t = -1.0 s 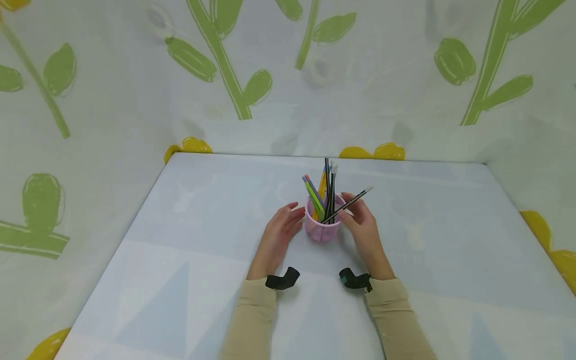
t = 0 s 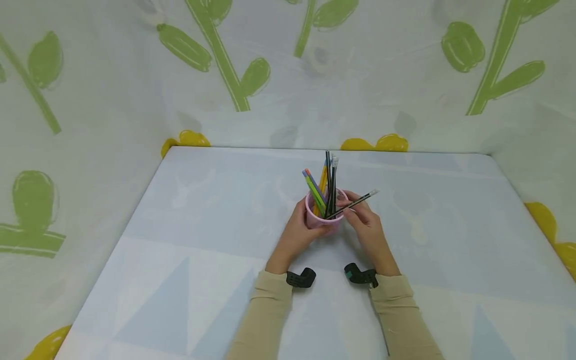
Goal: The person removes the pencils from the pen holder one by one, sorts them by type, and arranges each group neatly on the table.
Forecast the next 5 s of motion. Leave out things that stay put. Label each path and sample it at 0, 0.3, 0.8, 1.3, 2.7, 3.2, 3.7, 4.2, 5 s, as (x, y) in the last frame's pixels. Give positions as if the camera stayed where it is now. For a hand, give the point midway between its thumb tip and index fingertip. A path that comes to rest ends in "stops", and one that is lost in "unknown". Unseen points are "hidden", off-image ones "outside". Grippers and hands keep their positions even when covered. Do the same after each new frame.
black striped pencil: (352, 204) (357, 205) (375, 201) (392, 206) (367, 213) (362, 207) stops
right hand: (340, 208) (347, 205) (374, 199) (391, 197) (361, 207) (365, 203) (361, 198) (337, 200) (331, 204)

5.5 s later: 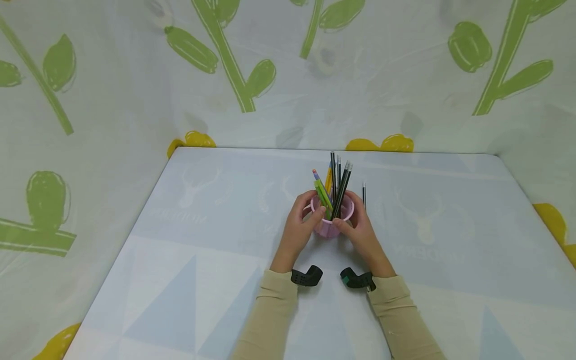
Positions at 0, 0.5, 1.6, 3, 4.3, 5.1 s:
green pencil: (323, 198) (318, 209) (290, 200) (290, 213) (296, 216) (296, 212)
left hand: (321, 200) (320, 210) (281, 192) (285, 195) (298, 211) (298, 214)

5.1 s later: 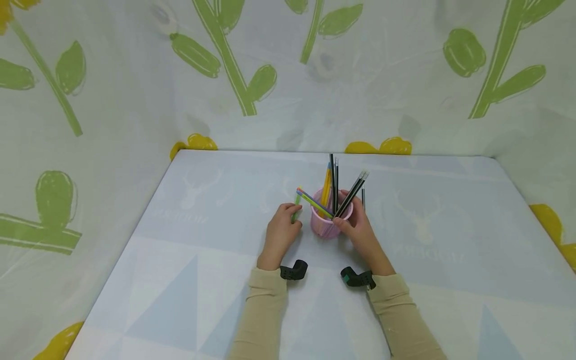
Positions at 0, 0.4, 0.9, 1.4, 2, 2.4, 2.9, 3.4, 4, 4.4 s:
black striped pencil: (352, 196) (352, 196) (352, 196) (352, 196) (352, 196) (352, 196) (353, 197) (356, 201) (365, 202) hidden
left hand: (298, 214) (298, 214) (297, 210) (299, 203) (318, 211) (327, 205) stops
right hand: (337, 205) (337, 206) (336, 205) (337, 206) (337, 205) (342, 202) (342, 201) (346, 205) (360, 200) unknown

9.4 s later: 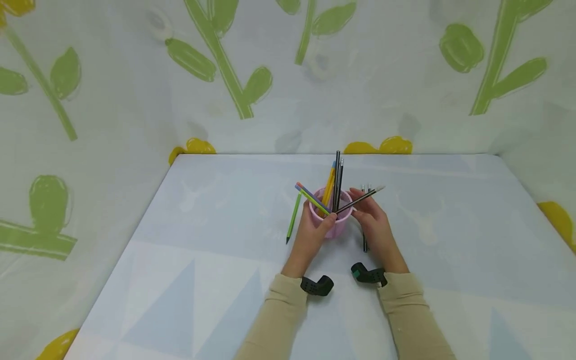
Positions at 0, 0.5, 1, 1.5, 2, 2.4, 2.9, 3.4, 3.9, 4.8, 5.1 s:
lime pencil with purple eraser: (312, 200) (312, 200) (312, 200) (311, 210) (311, 207) (311, 207) (300, 204) (276, 202) (262, 212) (278, 223) (280, 223)
left hand: (325, 202) (320, 203) (323, 203) (316, 198) (311, 203) (309, 204) (289, 197) (258, 193) (252, 194) (283, 213) (286, 215)
right hand: (353, 199) (340, 201) (336, 201) (338, 206) stops

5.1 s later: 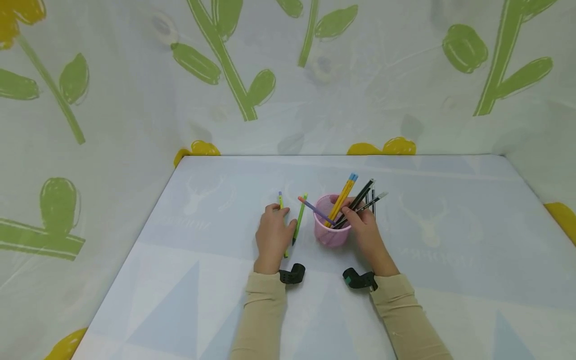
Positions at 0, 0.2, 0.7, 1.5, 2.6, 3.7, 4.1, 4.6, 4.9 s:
purple pencil with pink eraser: (316, 210) (316, 210) (316, 210) (316, 210) (316, 215) (321, 222) (322, 223) (317, 220) (316, 219)
left hand: (290, 216) (294, 215) (294, 216) (293, 206) (327, 212) (331, 207) (329, 210) (317, 211) (314, 211)

